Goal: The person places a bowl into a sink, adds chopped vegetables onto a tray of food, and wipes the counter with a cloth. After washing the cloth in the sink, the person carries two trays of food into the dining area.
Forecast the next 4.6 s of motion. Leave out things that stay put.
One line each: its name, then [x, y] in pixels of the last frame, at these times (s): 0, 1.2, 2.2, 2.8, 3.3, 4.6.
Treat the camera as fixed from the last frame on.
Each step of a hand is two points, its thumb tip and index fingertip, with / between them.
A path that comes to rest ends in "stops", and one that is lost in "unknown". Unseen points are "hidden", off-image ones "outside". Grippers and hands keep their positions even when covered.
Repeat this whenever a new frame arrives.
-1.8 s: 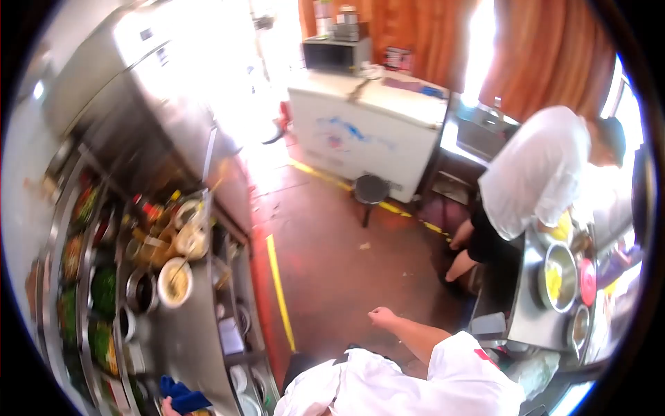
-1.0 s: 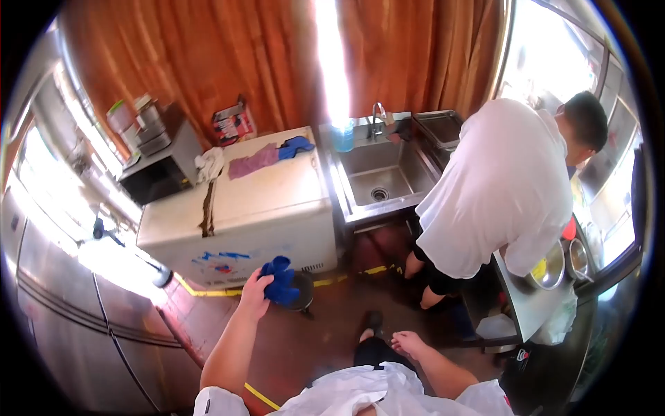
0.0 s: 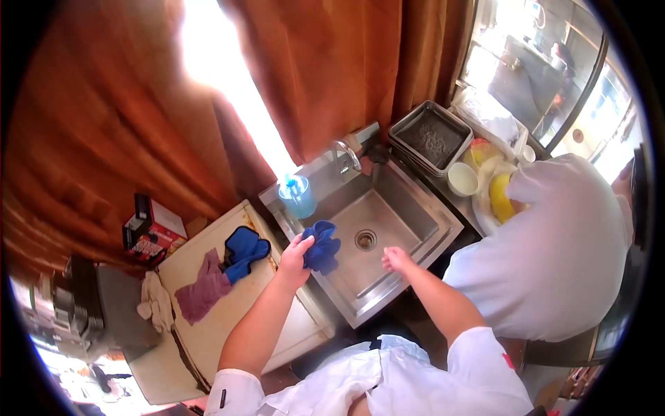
dark blue cloth: [321, 246] [349, 208] [369, 202] [380, 212] [370, 214] [374, 201]
left hand: [310, 239]/[318, 232] [344, 203]/[345, 201] [373, 186]/[373, 182] [363, 205]/[374, 213] [377, 204]/[376, 209] [366, 197]/[378, 198]
right hand: [384, 248]/[383, 252] [364, 202]/[360, 204] [384, 203]/[365, 208] [362, 205]/[362, 218] [381, 208]/[374, 216] [360, 197]/[358, 208]

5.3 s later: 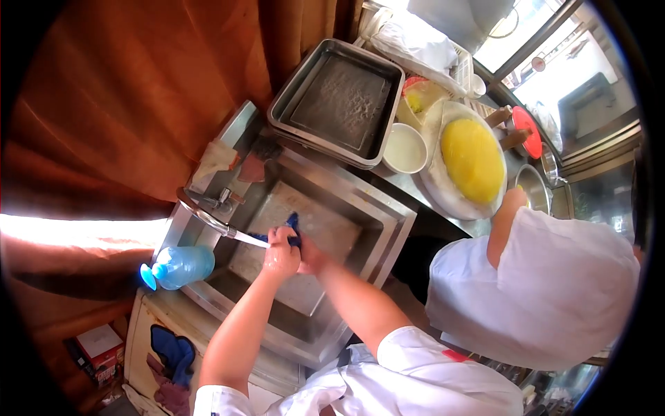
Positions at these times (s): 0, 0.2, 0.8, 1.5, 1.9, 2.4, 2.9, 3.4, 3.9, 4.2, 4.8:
dark blue cloth: [290, 232] [292, 242] [274, 253] [288, 244] [278, 256] [281, 250] [293, 244] [280, 246] [272, 261] [301, 249] [275, 268]
left hand: [292, 246]/[291, 235] [283, 259]/[288, 246] [265, 238]/[281, 235] [295, 242]/[282, 236] [256, 251]/[251, 250] [272, 236]/[283, 234] [294, 239]/[284, 235] [267, 259]/[274, 259] [271, 244]/[282, 239] [296, 236]/[293, 242] [267, 281]/[272, 265]
right hand: [296, 223]/[276, 235] [301, 219]/[287, 229] [261, 256]/[260, 265] [286, 227]/[267, 236] [299, 216]/[292, 229] [263, 264]/[261, 255] [304, 224]/[287, 236] [280, 218]/[276, 232] [262, 253]/[268, 260] [306, 228]/[297, 237] [231, 177]/[236, 199]

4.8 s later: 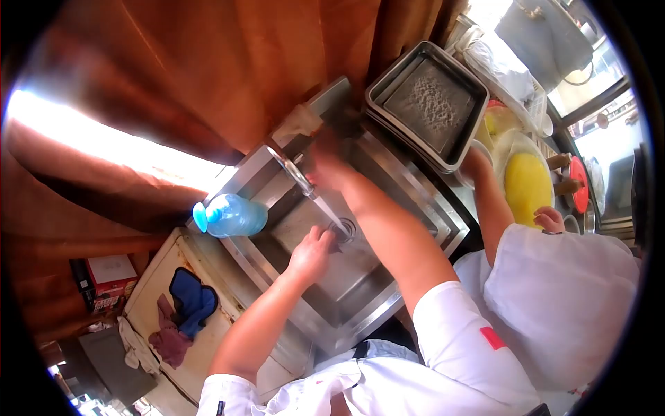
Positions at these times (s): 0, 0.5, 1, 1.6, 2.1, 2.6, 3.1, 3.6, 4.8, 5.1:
dark blue cloth: [332, 242] [309, 244] [320, 259] [316, 270] [305, 305] [314, 301] [324, 260] [324, 269] [313, 267] [311, 262]
left hand: [321, 253]/[330, 238] [314, 254]/[309, 228] [308, 281]/[302, 255] [334, 274]/[335, 264] [313, 303]/[317, 304] [332, 300]/[331, 290] [333, 269]/[323, 259] [317, 270]/[316, 265] [325, 278]/[322, 270] [318, 273]/[310, 265]
right hand: [312, 143]/[309, 166] [325, 203]/[326, 180] [336, 260]/[330, 235] [328, 256]/[313, 273] [333, 301]/[302, 305] [320, 281]/[316, 272] [335, 264]/[335, 262] [328, 284]/[329, 281] [325, 267]/[324, 263] [324, 265]/[322, 261]

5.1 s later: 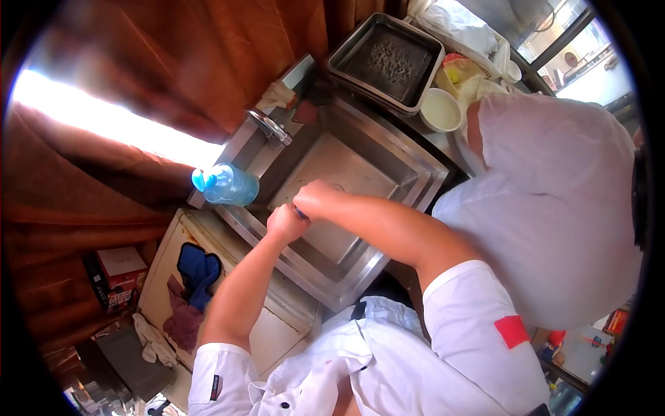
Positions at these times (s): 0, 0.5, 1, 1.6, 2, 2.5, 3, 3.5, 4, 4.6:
dark blue cloth: [300, 212] [298, 201] [306, 228] [314, 283] [315, 383] outside outside outside outside outside
left hand: [307, 220]/[300, 216] [285, 210]/[284, 204] [306, 240]/[300, 241] [313, 323]/[310, 304] outside/[298, 409] outside outside outside outside outside
right hand: [311, 212]/[310, 210] [305, 219]/[304, 214] [328, 231]/[321, 219] [305, 312]/[302, 308] [324, 414]/[323, 404] outside outside outside outside outside

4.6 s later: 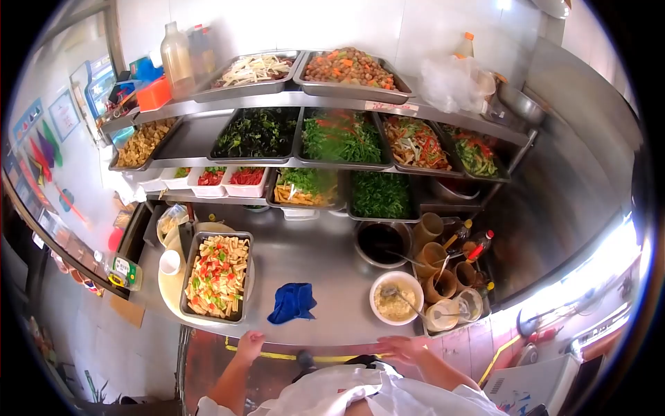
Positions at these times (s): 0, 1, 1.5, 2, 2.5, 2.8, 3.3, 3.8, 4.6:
metal tray of tofu sticks and peppers: [217, 276] [217, 276] [216, 276] [213, 283] [206, 266] [208, 272] [200, 338] [170, 375] [143, 393]
metal tray of peanuts and diced vegetables: [350, 72] [350, 72] [350, 72] [350, 72] [350, 72] [350, 72] [352, 74] [385, 140] [137, 329]
left hand: [263, 338]/[260, 336] [227, 345]/[226, 344] [201, 313]/[202, 317] [192, 322]/[192, 317] [171, 308]/[176, 298] [179, 325]/[186, 316] [206, 413]/[206, 392] outside outside
right hand: [388, 342]/[380, 341] [425, 348]/[421, 351] [382, 374]/[379, 376] [381, 370]/[377, 371] [353, 319]/[350, 315] [380, 138]/[371, 140] [377, 86]/[369, 92] [462, 188]/[439, 175] [172, 356]/[164, 335]

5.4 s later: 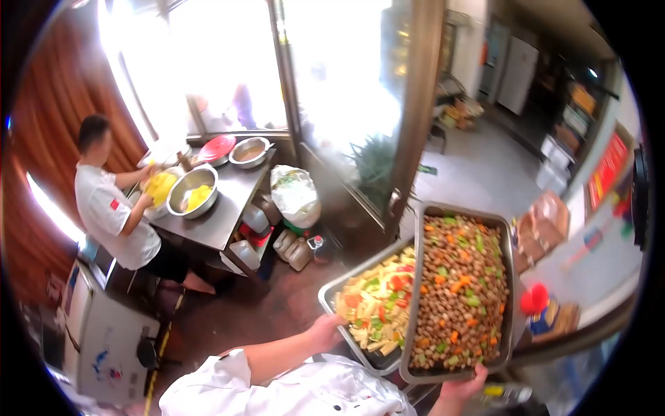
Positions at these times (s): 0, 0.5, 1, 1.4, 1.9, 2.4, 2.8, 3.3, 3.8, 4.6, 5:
metal tray of tofu sticks and peppers: [376, 303] [391, 289] [386, 278] [389, 274] [386, 271] [385, 267] [390, 266] [391, 266] [392, 265] [397, 258] [420, 242]
metal tray of peanuts and diced vegetables: [459, 291] [463, 295] [467, 298] [467, 298] [469, 298] [468, 301] [468, 308] [466, 307] [467, 305] [470, 310] [474, 314]
left hand: [347, 320]/[355, 313] [364, 291]/[370, 289] [353, 290]/[354, 291] [349, 292]/[347, 295] [347, 289]/[344, 294] [342, 285]/[342, 287] [341, 285]/[345, 284] [343, 285]/[347, 285] [346, 284]/[347, 283] [352, 270]/[348, 272] [377, 245]/[386, 244]
right hand: [482, 364]/[479, 345] [455, 367]/[458, 348] [463, 365]/[471, 347] [466, 364]/[475, 346] [466, 364]/[475, 345] [463, 364]/[470, 347] [461, 367]/[469, 352] [461, 367]/[469, 352] [460, 366]/[468, 351] [455, 367]/[463, 356] [447, 362]/[457, 353]

